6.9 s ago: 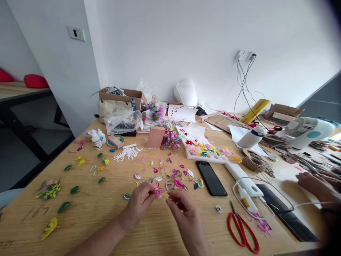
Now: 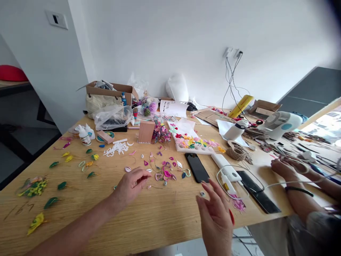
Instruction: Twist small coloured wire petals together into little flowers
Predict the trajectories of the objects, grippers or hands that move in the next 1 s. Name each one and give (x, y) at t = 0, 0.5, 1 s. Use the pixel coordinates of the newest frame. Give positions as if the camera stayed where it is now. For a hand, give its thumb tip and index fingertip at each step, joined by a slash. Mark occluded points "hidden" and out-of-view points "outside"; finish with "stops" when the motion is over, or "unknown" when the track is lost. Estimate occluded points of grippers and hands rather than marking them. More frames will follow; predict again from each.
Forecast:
right hand: (201, 197)/(202, 185) (216, 212)/(213, 207) (162, 195)/(158, 182)

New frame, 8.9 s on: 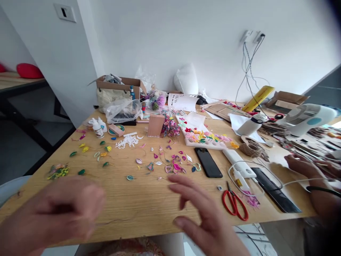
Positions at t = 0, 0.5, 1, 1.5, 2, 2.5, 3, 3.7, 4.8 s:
small blue wire petal: hidden hidden hidden hidden hidden (151, 166) (148, 167) (161, 158) (143, 156)
right hand: (179, 216)/(172, 190) (161, 203)/(167, 217) (172, 203)/(167, 193) (146, 203)/(142, 209) (154, 194)/(144, 194) (173, 169)/(169, 171) (154, 166)/(151, 167) (160, 161)/(161, 163) (168, 156)/(168, 157)

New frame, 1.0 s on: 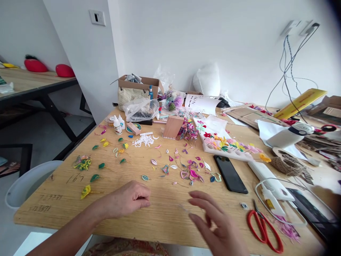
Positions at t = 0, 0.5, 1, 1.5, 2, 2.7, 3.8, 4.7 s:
small blue wire petal: hidden hidden hidden (166, 169) (165, 170) (180, 163) (161, 158) (164, 165)
left hand: (150, 202)/(138, 206) (141, 194)/(132, 201) (145, 175)/(144, 179) (161, 178)/(166, 178) (161, 170)/(163, 171) (181, 164)/(181, 164) (164, 159)/(163, 163) (164, 167)/(167, 170)
right hand: (192, 215)/(186, 202) (161, 207)/(157, 213) (170, 199)/(160, 198) (192, 176)/(188, 178) (171, 170)/(168, 171) (179, 166)/(179, 168) (187, 162)/(186, 162) (173, 161)/(175, 169)

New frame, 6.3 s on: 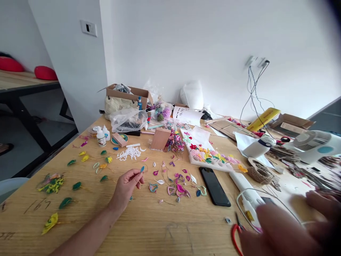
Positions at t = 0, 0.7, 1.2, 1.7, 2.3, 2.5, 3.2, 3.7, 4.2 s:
small blue wire petal: (142, 169) (143, 169) (140, 167) (139, 165) (143, 169) (145, 171) (149, 173) (153, 178) (153, 181)
small pale pink wire petal: (164, 165) (164, 165) (164, 165) (162, 163) (160, 161) (156, 171) (156, 173) (155, 176) hidden
left hand: (144, 174)/(144, 178) (143, 173)/(145, 177) (141, 172)/(143, 173) (140, 170)/(142, 171) (144, 173)/(146, 177) (146, 175)/(148, 179) (149, 179)/(151, 181) (152, 185)/(148, 187) (153, 191)/(151, 188)

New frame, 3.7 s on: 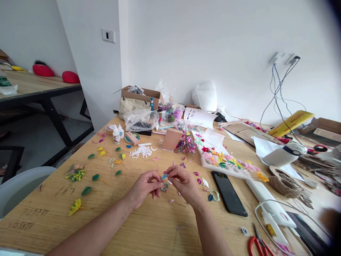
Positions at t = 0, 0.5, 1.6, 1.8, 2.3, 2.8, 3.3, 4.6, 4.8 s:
small blue wire petal: (165, 176) (165, 180) (164, 183) (164, 183) (165, 185) (167, 183) (165, 181) stops
small pale pink wire petal: (166, 175) hidden (162, 180) (162, 177) (165, 185) (167, 183) (165, 180) stops
left hand: (164, 184)/(160, 185) (165, 189)/(162, 186) (165, 186)/(164, 190) (164, 185)/(162, 191) (164, 191)/(162, 199) (166, 190)/(170, 190) (164, 185)/(167, 188) stops
right hand: (169, 177)/(168, 180) (168, 181)/(168, 183) (163, 182)/(166, 183) (165, 183)/(168, 184) (166, 185)/(166, 183) (168, 183)/(170, 185) (165, 180)/(168, 182) (163, 179)/(167, 181) (167, 178)/(171, 178)

